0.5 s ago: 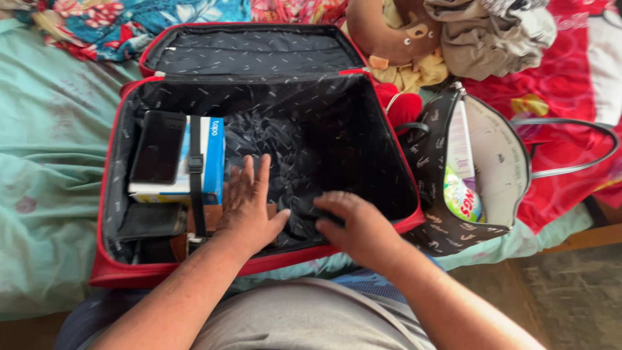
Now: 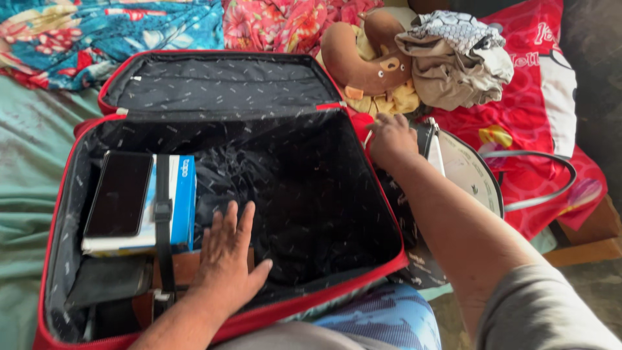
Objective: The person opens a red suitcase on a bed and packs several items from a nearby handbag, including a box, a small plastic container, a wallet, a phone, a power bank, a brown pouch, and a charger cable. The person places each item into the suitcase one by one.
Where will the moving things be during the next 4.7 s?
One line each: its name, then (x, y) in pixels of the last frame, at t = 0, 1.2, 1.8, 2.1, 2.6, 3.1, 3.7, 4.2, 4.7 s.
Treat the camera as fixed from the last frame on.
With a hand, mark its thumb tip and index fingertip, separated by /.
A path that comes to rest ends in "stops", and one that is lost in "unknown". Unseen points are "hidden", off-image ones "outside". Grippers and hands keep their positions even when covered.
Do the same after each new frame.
white charger with beige cable: hidden (421, 82) (310, 160) (246, 226) (237, 262) (227, 317) (252, 327) (254, 334) (266, 345)
left hand: (269, 263)/(250, 199) (262, 258)/(249, 206) (268, 244)/(276, 255) (199, 233)/(218, 243) (209, 232)/(237, 239) (240, 259)/(259, 301) (237, 339)/(277, 306) (248, 342)/(270, 302) outside/(270, 340)
right hand: (374, 141)/(364, 124) (534, 5)/(510, 12) (406, 71)/(379, 89) (352, 160)/(346, 167) (301, 227)/(303, 224) (261, 277)/(251, 235) (297, 226)/(285, 215) (296, 228)/(283, 214) (305, 223)/(291, 210)

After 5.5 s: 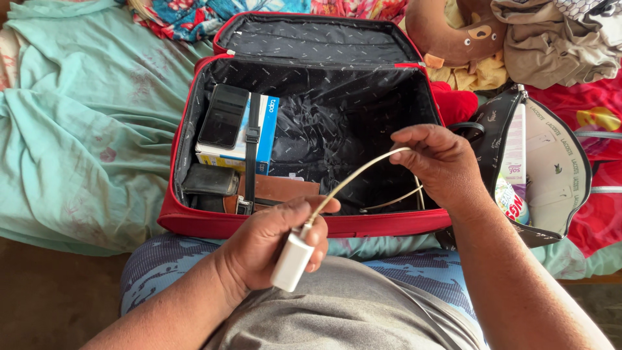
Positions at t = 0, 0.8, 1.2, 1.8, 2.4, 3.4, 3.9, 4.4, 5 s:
white charger with beige cable: (309, 228) (319, 199) (319, 212) (280, 180) (278, 171) (307, 196) (225, 148) (227, 153) (292, 186)
left hand: (305, 203)/(336, 210) (319, 184)/(333, 184) (325, 189)/(335, 188) (284, 157)/(292, 168) (276, 139)/(287, 151) (330, 176)/(330, 187) (209, 114)/(219, 129) (198, 125)/(208, 137) (315, 194)/(312, 192)
right hand: (399, 156)/(398, 141) (337, 206)/(327, 193) (337, 211)/(338, 206) (400, 165)/(388, 149) (405, 129)/(366, 129) (336, 188)/(336, 166) (404, 153)/(386, 148) (399, 180)/(393, 148) (390, 169)/(378, 158)

